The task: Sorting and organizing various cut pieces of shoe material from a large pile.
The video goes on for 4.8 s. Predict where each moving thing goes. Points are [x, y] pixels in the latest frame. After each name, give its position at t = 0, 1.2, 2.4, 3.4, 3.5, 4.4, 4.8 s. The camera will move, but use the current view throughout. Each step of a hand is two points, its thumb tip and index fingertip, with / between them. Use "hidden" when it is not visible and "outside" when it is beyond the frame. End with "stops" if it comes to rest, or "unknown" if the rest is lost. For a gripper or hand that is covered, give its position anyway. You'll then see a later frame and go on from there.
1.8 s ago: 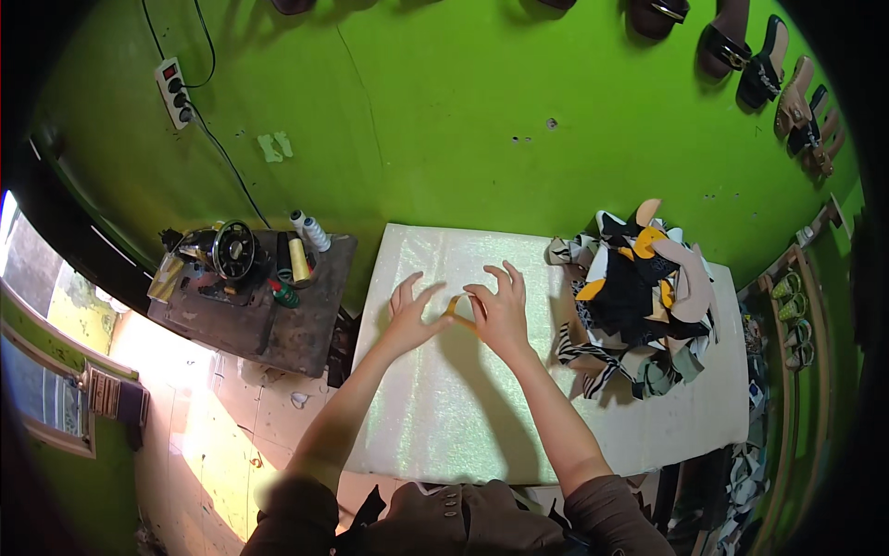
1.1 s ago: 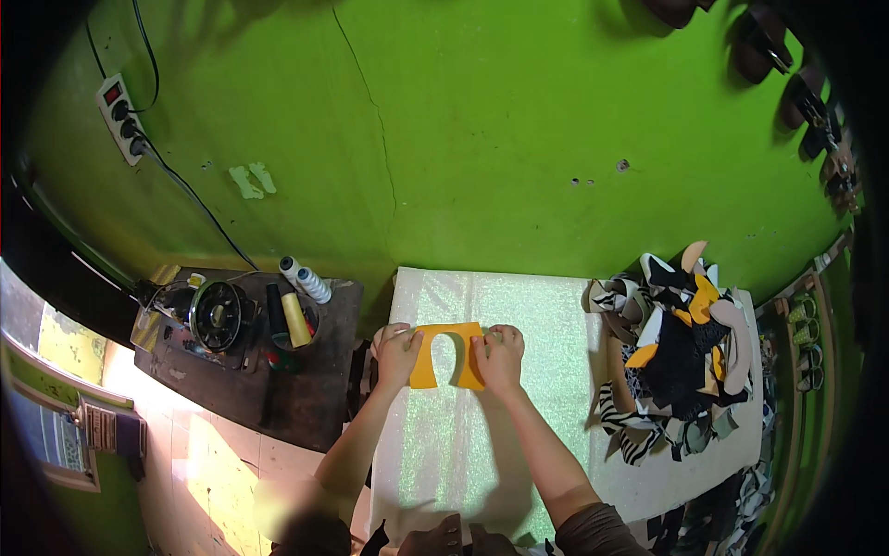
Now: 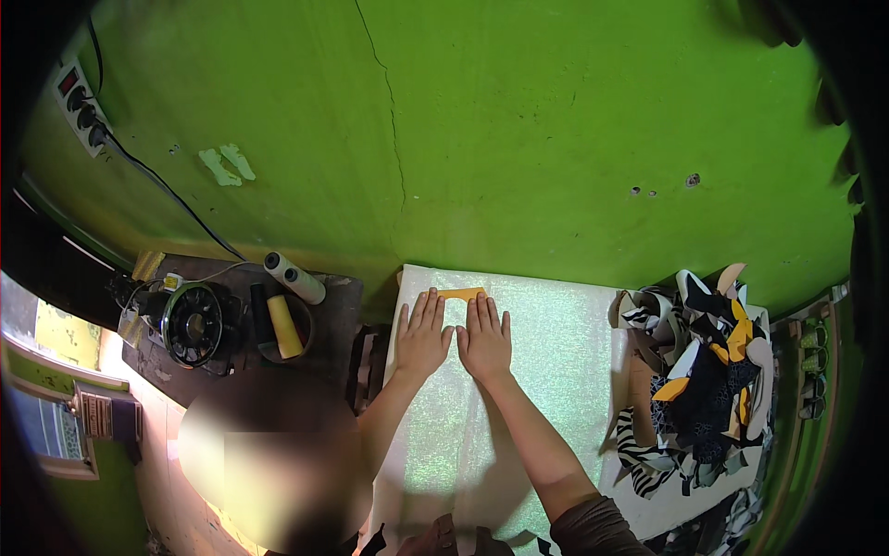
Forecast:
yellow U-shaped piece: [670, 391] [728, 329] [755, 282] [732, 364] stops
yellow half-moon pieces: hidden hidden [800, 339] [778, 372] [764, 383] [715, 458] [671, 477]
left hand: [450, 328]/[439, 297] [699, 383]/[708, 364] [730, 363]/[727, 344] [764, 393]/[758, 368] [755, 393]/[749, 374] [704, 442]/[701, 427] [657, 459]/[657, 439]
right hand: [462, 328]/[476, 299] [738, 381]/[741, 368] [808, 315]/[809, 292] [787, 356]/[783, 342] [774, 367]/[773, 351] [724, 445]/[723, 430] [665, 483]/[685, 453]

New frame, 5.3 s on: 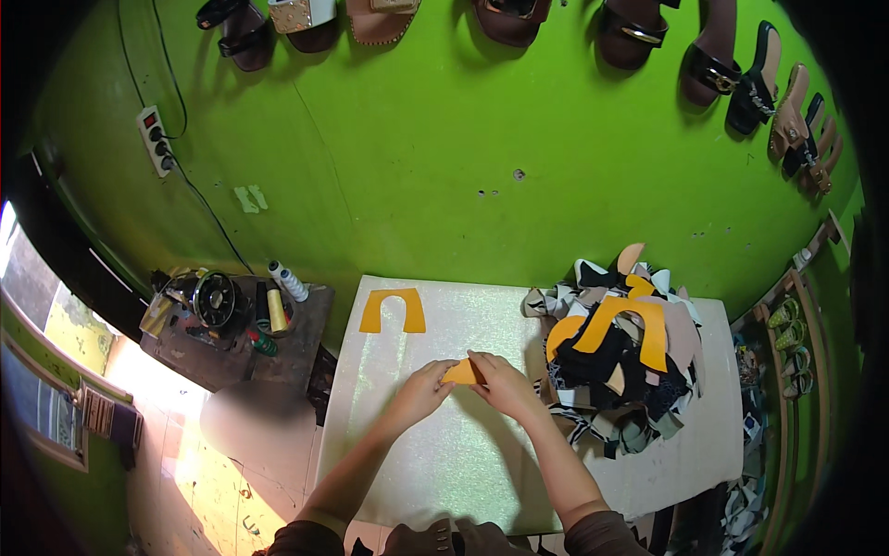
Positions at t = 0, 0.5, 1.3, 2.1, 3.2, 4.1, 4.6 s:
yellow U-shaped piece: [628, 314] [628, 314] [628, 314] [628, 314] [643, 301] [567, 396] [488, 366]
yellow half-moon pieces: [464, 373] [460, 329] [454, 299] [463, 298] stops
left hand: [456, 385]/[455, 363] [438, 344]/[435, 324] [428, 330]/[428, 309] [451, 337]/[452, 320] [592, 328]/[585, 305] [545, 373]/[554, 370] [449, 369]/[457, 371]
right hand: [475, 386]/[473, 354] [467, 344]/[470, 319] [459, 318]/[462, 295] [453, 340]/[455, 322] [657, 302]/[654, 288] [599, 402]/[588, 380] [517, 380]/[510, 371]

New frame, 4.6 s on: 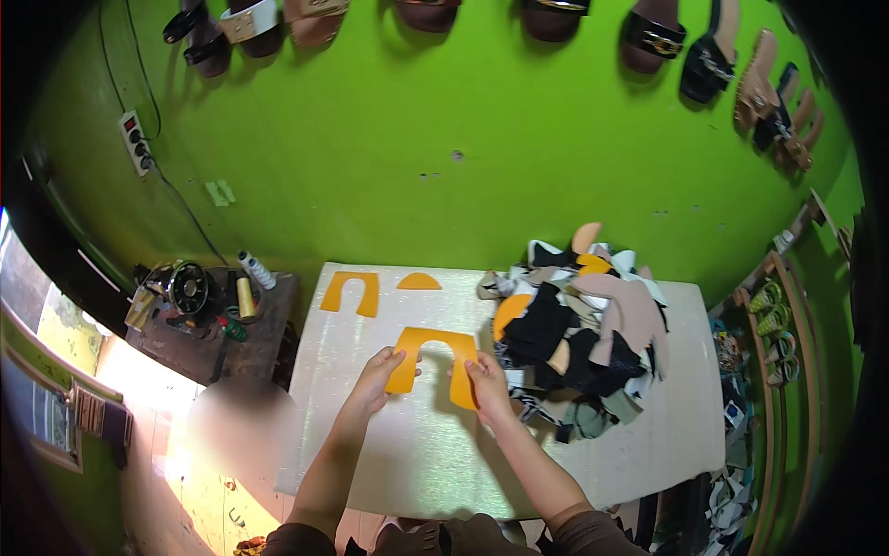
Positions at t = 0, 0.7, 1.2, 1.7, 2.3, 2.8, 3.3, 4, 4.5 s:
yellow U-shaped piece: [436, 347] [353, 284] stops
yellow half-moon piece: [510, 311] [510, 311] [510, 311] [503, 318] [509, 268] [525, 279] [533, 267] [532, 260] [542, 263]
yellow half-moon pieces: [593, 264] [593, 264] [593, 264] [593, 264] [593, 264] [593, 264] [583, 273] [576, 270] [587, 251]
dusty pink shoe upper pieces: [628, 304] [628, 304] [628, 304] [628, 304] [606, 305] [628, 311] stops
left hand: [396, 350]/[406, 352] [326, 298]/[327, 295] [337, 304]/[336, 289] [478, 323]/[480, 315] [509, 267]/[502, 264] [533, 280]/[526, 271] [545, 266]/[539, 259] [539, 258]/[534, 251] [544, 250]/[550, 255]
right hand: [464, 361]/[459, 352] [372, 303]/[372, 291] [373, 324]/[374, 309] [502, 301]/[496, 287] [618, 276]/[613, 269] [593, 298]/[587, 287] [587, 292]/[580, 275] [583, 273]/[580, 265] [601, 252]/[590, 234]

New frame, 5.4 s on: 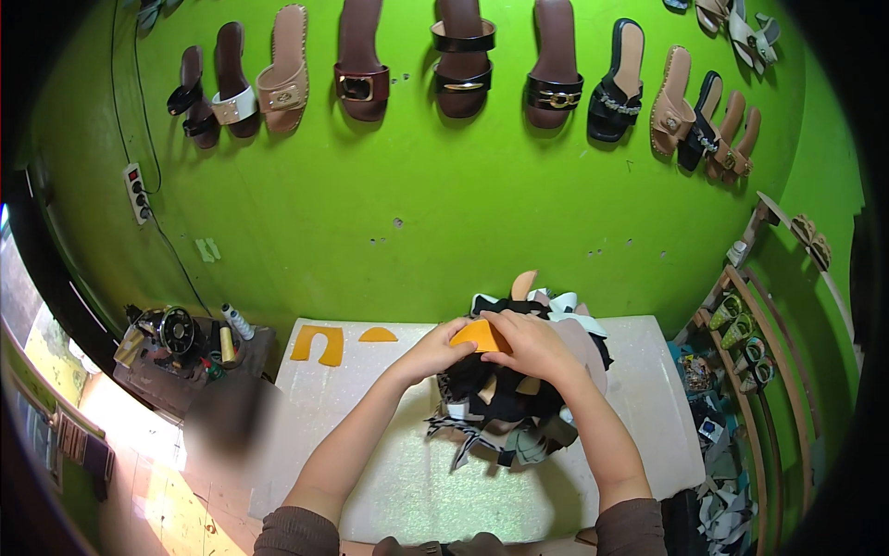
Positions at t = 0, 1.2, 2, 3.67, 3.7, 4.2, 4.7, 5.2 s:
yellow half-moon pieces: [478, 336] [380, 392] [350, 399] [371, 342] [371, 343] [367, 354] [367, 358] [367, 364]
left hand: [478, 343]/[480, 328] [367, 377]/[381, 366] [344, 379]/[357, 383] [373, 358]/[374, 342] [372, 359]/[373, 343] [366, 372]/[369, 355] [368, 374]/[371, 353] [370, 380]/[372, 354]
right hand: [486, 358]/[487, 314] [373, 406]/[392, 384] [362, 410]/[363, 389] [381, 357]/[382, 340] [380, 358]/[381, 341] [377, 370]/[375, 352] [378, 375]/[378, 356] [379, 378]/[376, 360]

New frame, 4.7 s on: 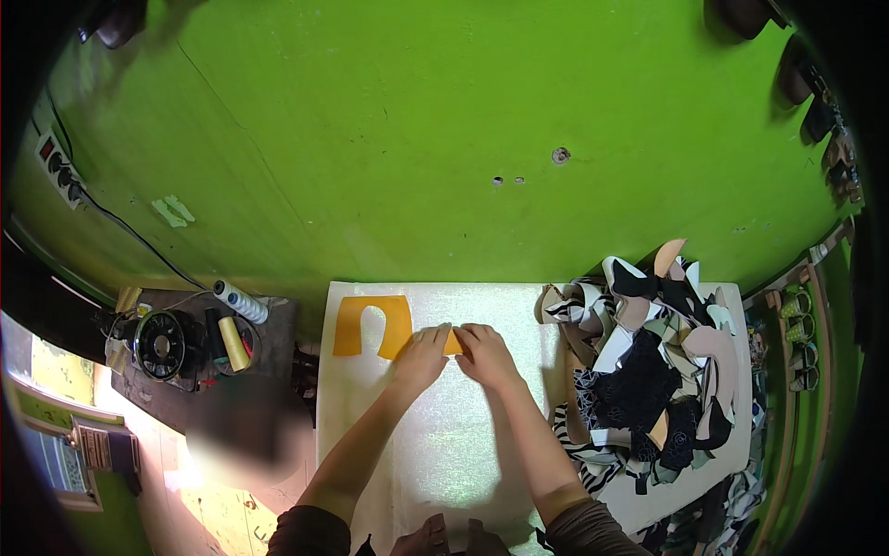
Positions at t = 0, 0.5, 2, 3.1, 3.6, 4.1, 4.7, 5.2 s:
dusty pink shoe upper pieces: [713, 354] [713, 354] [713, 354] [713, 354] [701, 346] [745, 336] [713, 287] [701, 312]
dusty pink shoe upper pieces: [735, 391] [735, 391] [735, 391] [735, 391] hidden hidden [691, 336] [708, 334]
left hand: [444, 354]/[448, 325] [449, 364]/[451, 330] [454, 386]/[448, 355] [668, 444]/[676, 408] [696, 375]/[694, 352] [730, 343]/[737, 291] [713, 289]/[701, 287] [702, 319]/[690, 292]
right hand: [459, 356]/[458, 329] [461, 360]/[456, 336] [467, 385]/[469, 359] [697, 451]/[699, 447] [696, 352]/[711, 326] [762, 337]/[749, 308] [711, 330]/[714, 301] [733, 337]/[736, 324]

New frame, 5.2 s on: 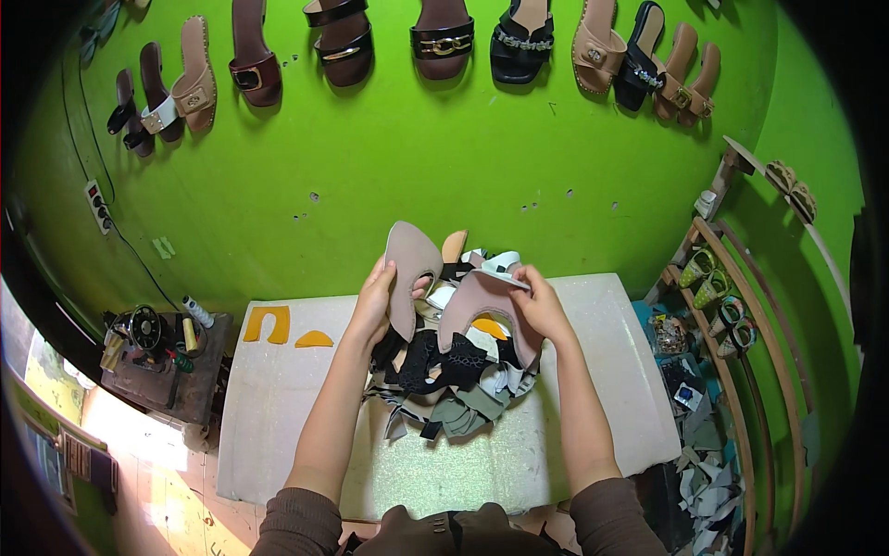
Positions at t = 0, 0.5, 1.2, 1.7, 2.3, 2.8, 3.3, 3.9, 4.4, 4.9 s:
dusty pink shoe upper pieces: [410, 260] [393, 288] hidden hidden hidden hidden hidden hidden hidden hidden
dusty pink shoe upper pieces: [485, 295] [442, 270] [435, 284] [405, 309] [299, 357] [263, 370] [265, 362] stops
left hand: [392, 259]/[403, 250] [378, 260]/[416, 262] [403, 296]/[425, 283] [371, 340]/[394, 325] [278, 378]/[291, 366] [251, 377]/[259, 374] [257, 382]/[248, 357] [266, 393]/[252, 366] [261, 406]/[252, 384] [297, 414]/[296, 408]
right hand: [508, 289]/[514, 279] [470, 252]/[468, 241] [476, 295]/[463, 272] [444, 318]/[430, 295] [330, 378]/[327, 362] [285, 388]/[288, 374] [293, 382]/[300, 366] [277, 393]/[285, 368] [272, 411]/[275, 389] [303, 421]/[305, 413]

